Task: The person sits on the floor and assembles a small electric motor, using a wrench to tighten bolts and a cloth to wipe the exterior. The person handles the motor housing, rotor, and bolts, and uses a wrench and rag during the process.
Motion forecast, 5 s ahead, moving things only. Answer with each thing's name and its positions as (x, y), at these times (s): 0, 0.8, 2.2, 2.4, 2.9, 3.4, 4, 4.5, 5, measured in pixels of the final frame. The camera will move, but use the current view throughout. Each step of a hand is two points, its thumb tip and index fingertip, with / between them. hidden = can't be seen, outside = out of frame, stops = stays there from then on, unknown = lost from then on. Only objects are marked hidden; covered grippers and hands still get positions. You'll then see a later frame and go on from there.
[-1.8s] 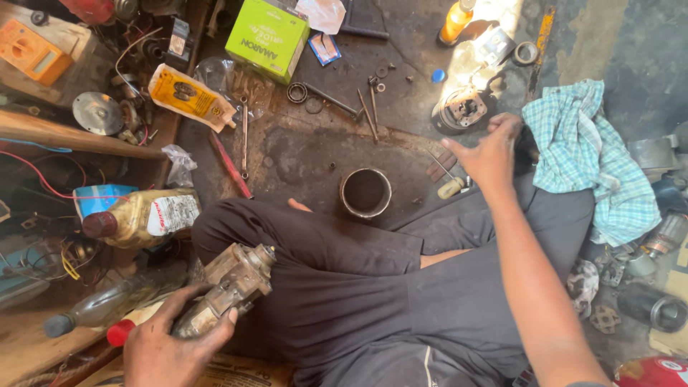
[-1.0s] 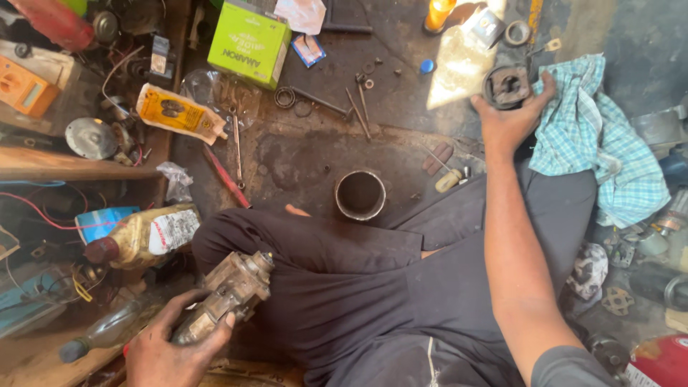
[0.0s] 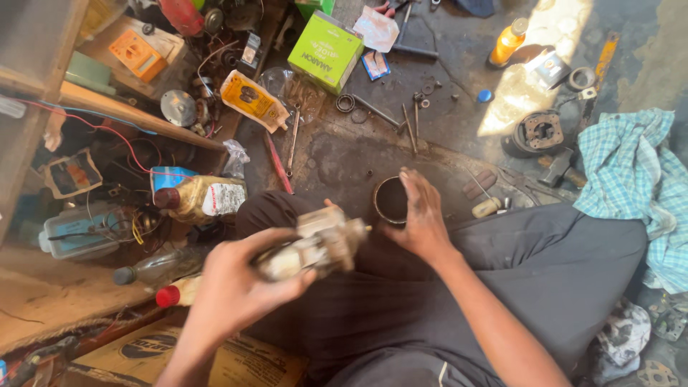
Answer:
grimy metal starter motor: (314, 247) (434, 219) (451, 203) (463, 196) (483, 215) (477, 212) (487, 209) (467, 224) (472, 217)
blue checked cloth: (639, 188) (639, 188) hidden outside stops
left hand: (306, 279)/(294, 239) (447, 229)/(435, 196) (454, 219)/(449, 180) (461, 216)/(465, 176) (463, 226)/(487, 190) (464, 219)/(473, 182) (475, 225)/(488, 199) (455, 240)/(466, 213) (450, 242)/(467, 214)
right hand: (386, 228)/(409, 176) (556, 268)/(609, 263) unknown

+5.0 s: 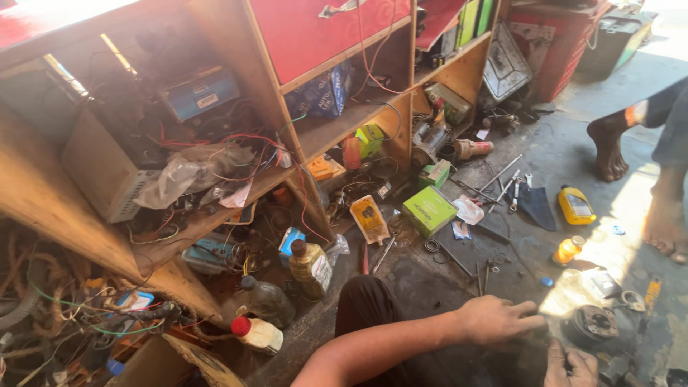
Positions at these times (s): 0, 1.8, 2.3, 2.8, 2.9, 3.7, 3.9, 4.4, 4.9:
grimy metal starter motor: (537, 344) hidden hidden hidden hidden (543, 325) (546, 331) (547, 327) (543, 318)

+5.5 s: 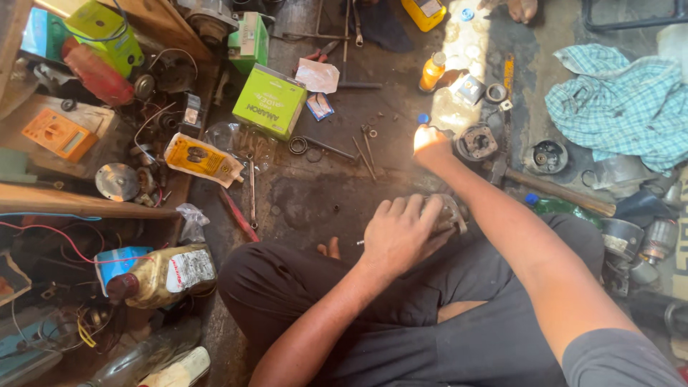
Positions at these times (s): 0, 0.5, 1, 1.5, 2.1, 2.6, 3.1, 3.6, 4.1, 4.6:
grimy metal starter motor: (443, 218) (465, 223) (474, 230) (470, 228) (468, 226) (466, 230) (465, 223) (460, 222) (461, 224) (456, 231)
short steel wrench: (428, 145) (546, 257) (517, 265) (511, 270) (516, 277) (533, 263) (546, 254) (518, 267) (528, 276) (514, 279)
left hand: (446, 235)/(435, 202) (465, 243)/(448, 204) (474, 242)/(469, 198) (472, 242)/(465, 198) (470, 243)/(465, 196) (463, 238)/(465, 197) (468, 233)/(458, 196) (457, 232)/(438, 201) (456, 239)/(438, 201) (440, 226)/(441, 210)
right hand: (420, 142)/(424, 129) (524, 245)/(528, 229) (489, 256)/(486, 237) (482, 257)/(481, 237) (487, 259)/(486, 242) (493, 238)/(500, 232) (514, 229)/(507, 216) (489, 251)/(487, 236) (493, 249)/(493, 237) (479, 249)/(500, 248)

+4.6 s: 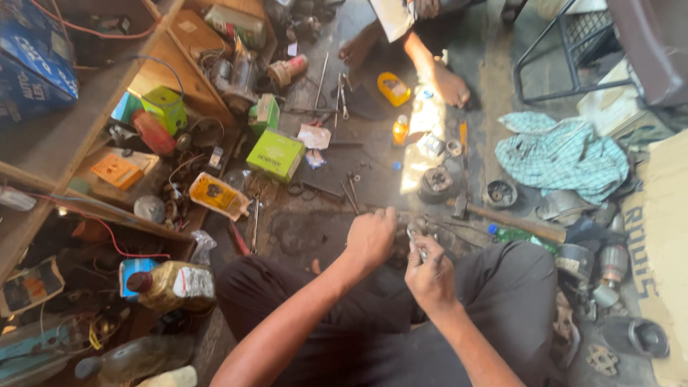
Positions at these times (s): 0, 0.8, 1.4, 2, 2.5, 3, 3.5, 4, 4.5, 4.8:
short steel wrench: (417, 244) (457, 237) (427, 202) (413, 194) (407, 191) (400, 197) (424, 188) (412, 191) (404, 189) hidden
left hand: (388, 235)/(387, 221) (395, 247)/(394, 219) (404, 246)/(391, 219) (406, 246)/(392, 221) (401, 248)/(390, 222) (397, 248)/(390, 222) (400, 244)/(392, 222) (405, 246)/(392, 219) (397, 233)/(396, 221) (410, 243)/(401, 222)
right hand: (411, 244)/(423, 240) (457, 236)/(468, 231) (433, 186)/(430, 190) (408, 183)/(410, 188) (401, 184)/(403, 180) (389, 185)/(397, 203) (420, 171)/(425, 164) (404, 189)/(411, 177) (403, 188)/(409, 172) (407, 184)/(413, 170)

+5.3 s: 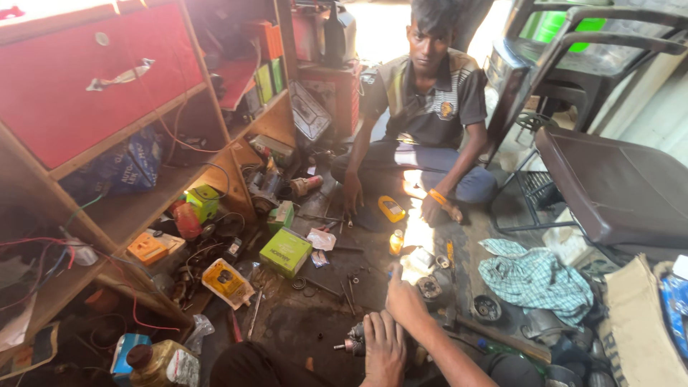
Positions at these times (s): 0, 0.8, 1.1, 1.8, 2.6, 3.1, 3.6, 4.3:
grimy metal starter motor: (365, 341) (380, 340) (382, 332) (387, 330) (385, 331) (384, 332) (380, 330) (382, 325)
short steel wrench: hidden hidden (396, 291) (415, 301) (407, 300) hidden hidden (396, 264)
left hand: (400, 341)/(390, 316) (396, 352)/(395, 312) (403, 348)/(400, 312) (397, 344)/(403, 318) (399, 344)/(404, 316) (398, 348)/(406, 315) (403, 346)/(417, 323) (403, 343)/(414, 323)
right hand: (394, 288)/(395, 268) (391, 290)/(397, 260) (396, 278)/(394, 276) (428, 264)/(427, 280) (411, 265)/(408, 275) (395, 270)/(400, 280) (398, 277)/(400, 279) (387, 244)/(393, 265)

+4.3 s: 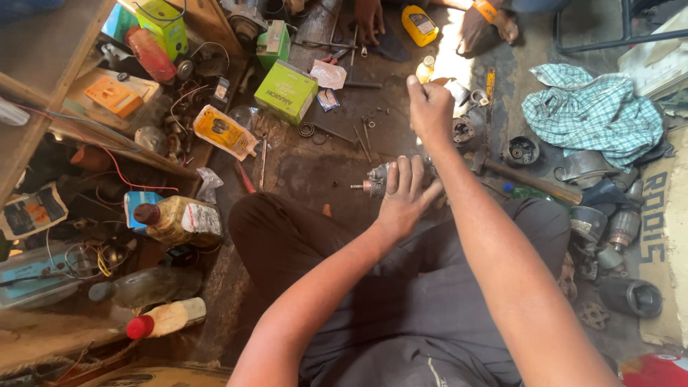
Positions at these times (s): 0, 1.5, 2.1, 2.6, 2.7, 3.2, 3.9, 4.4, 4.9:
grimy metal starter motor: (400, 181) (407, 171) (409, 173) (398, 176) (398, 175) (407, 165) (402, 179) (399, 184) (418, 183)
short steel wrench: (423, 108) (512, 148) hidden hidden hidden hidden hidden hidden hidden
long double-ended ring spanner: (263, 161) (263, 161) (263, 161) (263, 161) (263, 161) (263, 161) (269, 149) (273, 139) (408, 165)
left hand: (423, 198)/(438, 178) (411, 184)/(423, 145) (416, 177)/(421, 157) (415, 182)/(419, 164) (416, 182)/(418, 165) (415, 166)/(410, 158) (284, 147)/(279, 144) (284, 158)/(275, 163) (410, 178)/(412, 167)
right hand: (413, 79)/(419, 108) (501, 150)/(512, 151) (390, 83)/(395, 84) (371, 55)/(379, 53) (379, 55)/(381, 58) (411, 105)/(400, 97) (416, 161)/(413, 154) (412, 168)/(411, 161) (418, 168)/(422, 160)

